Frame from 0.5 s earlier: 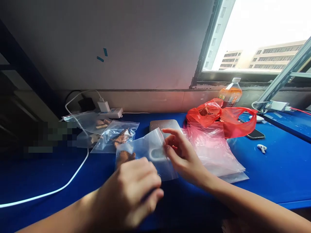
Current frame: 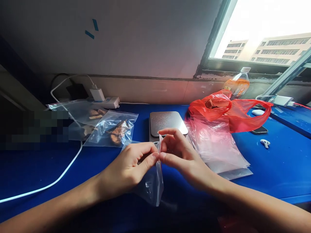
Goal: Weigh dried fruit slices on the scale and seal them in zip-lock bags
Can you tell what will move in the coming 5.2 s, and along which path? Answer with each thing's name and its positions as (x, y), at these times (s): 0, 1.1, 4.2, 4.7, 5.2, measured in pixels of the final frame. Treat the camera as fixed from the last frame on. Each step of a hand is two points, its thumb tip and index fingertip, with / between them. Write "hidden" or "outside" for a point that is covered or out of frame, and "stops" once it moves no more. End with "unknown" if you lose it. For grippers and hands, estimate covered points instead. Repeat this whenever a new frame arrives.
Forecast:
clear zip-lock bag: (150, 176) (134, 166) hidden (242, 88) (204, 89)
left hand: (161, 154)/(153, 167) (152, 164)/(148, 173) (166, 170)/(177, 146) (167, 173)/(180, 149) (161, 143)/(153, 113)
right hand: (157, 155)/(160, 137) (154, 163)/(147, 147) unknown

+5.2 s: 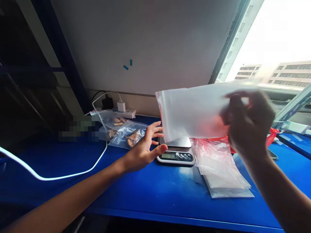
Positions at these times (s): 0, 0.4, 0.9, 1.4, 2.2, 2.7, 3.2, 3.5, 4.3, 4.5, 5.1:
clear zip-lock bag: (202, 112) (194, 124) (189, 122) (153, 131) (155, 143) (168, 166) (175, 155) (175, 155) (168, 194) (177, 210) (176, 203)
left hand: (168, 147)/(164, 124) (161, 133)/(164, 140) (153, 126)/(152, 131) (137, 113)/(137, 120) (141, 116)/(138, 120) (156, 134)/(155, 141) (162, 143)/(161, 149) (164, 144)/(161, 152) (159, 153)/(153, 162) (165, 167)/(163, 176) (167, 167)/(164, 174)
right hand: (224, 100)/(219, 104) (213, 117)/(211, 120) (225, 120)/(216, 125) (209, 128)/(204, 133) (173, 146)/(172, 151) (185, 139)/(183, 138) (191, 133)/(193, 125) (194, 132)/(196, 123) (177, 157)/(170, 142) (172, 173)/(160, 158) (172, 169)/(167, 162)

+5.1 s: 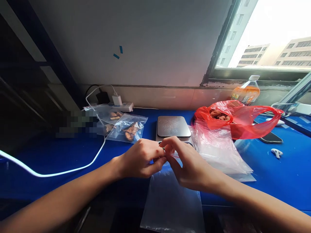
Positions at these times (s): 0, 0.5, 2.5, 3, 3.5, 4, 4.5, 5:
clear zip-lock bag: (127, 128) (127, 128) (127, 128) (127, 130) (125, 130) (126, 132) (124, 131) (122, 132)
red plastic carrier bag: (233, 120) (233, 120) (233, 120) (231, 112) (225, 114) (224, 118) (219, 111) (197, 112)
left hand: (162, 160)/(160, 167) (158, 157)/(154, 169) (133, 122)/(134, 121) (129, 125)/(123, 114) (123, 121)/(126, 112) (125, 121)/(129, 114) (125, 120)/(130, 113) (123, 123)/(132, 107)
right hand: (169, 161)/(162, 155) (171, 157)/(170, 148) (222, 127)/(212, 126) (219, 116)/(224, 108) (217, 104)/(218, 101) (210, 109)/(216, 113) (204, 98)/(198, 98) (185, 104)/(180, 101)

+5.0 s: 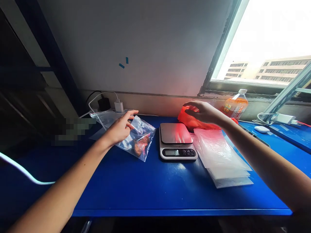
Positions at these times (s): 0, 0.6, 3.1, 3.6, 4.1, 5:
clear zip-lock bag: (136, 137) (138, 136) (155, 167) (152, 172) (158, 169) (158, 172)
red plastic carrier bag: (202, 119) (211, 118) (217, 118) stops
left hand: (129, 129)/(137, 113) (131, 128)/(140, 119) unknown
right hand: (188, 111)/(183, 108) (240, 115)/(236, 110) (170, 156)/(166, 158) (171, 161)/(163, 162) (167, 152)/(167, 146) (172, 154)/(171, 146)

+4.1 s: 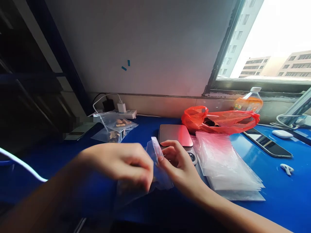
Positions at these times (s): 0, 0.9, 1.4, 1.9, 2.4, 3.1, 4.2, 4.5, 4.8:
clear zip-lock bag: (148, 173) (148, 177) (144, 172) (147, 180) (147, 181) (150, 175) (242, 131) (262, 122) (233, 114)
left hand: (163, 162)/(151, 168) (168, 153)/(162, 164) (95, 94)/(115, 112) (165, 167)/(167, 165) (162, 159)/(161, 163) (164, 187)/(174, 151) (148, 164)/(149, 119) (169, 174)/(168, 137) (168, 176)/(169, 140)
right hand: (158, 157)/(160, 150) (164, 158)/(165, 149) (167, 160)/(168, 143) (166, 158)/(168, 145) (172, 157)/(172, 152) (156, 195)/(157, 146) unknown

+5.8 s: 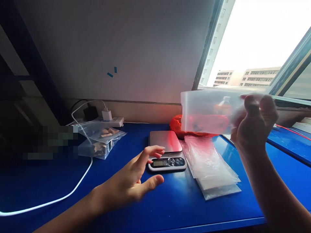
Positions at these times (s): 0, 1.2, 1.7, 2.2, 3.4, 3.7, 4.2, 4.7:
clear zip-lock bag: (216, 112) (162, 212) (166, 191) (160, 208) (143, 205) (138, 204) (147, 200) (157, 200)
left hand: (161, 177)/(164, 149) (161, 170)/(151, 176) (145, 154)/(142, 168) (155, 167)/(144, 180) unknown
right hand: (244, 102)/(236, 103) (166, 168)/(180, 177) (177, 149)/(189, 159) (172, 174)/(165, 166) (176, 147)/(173, 144) (167, 165)/(166, 170) (175, 166)/(173, 169) (169, 160)/(170, 164)

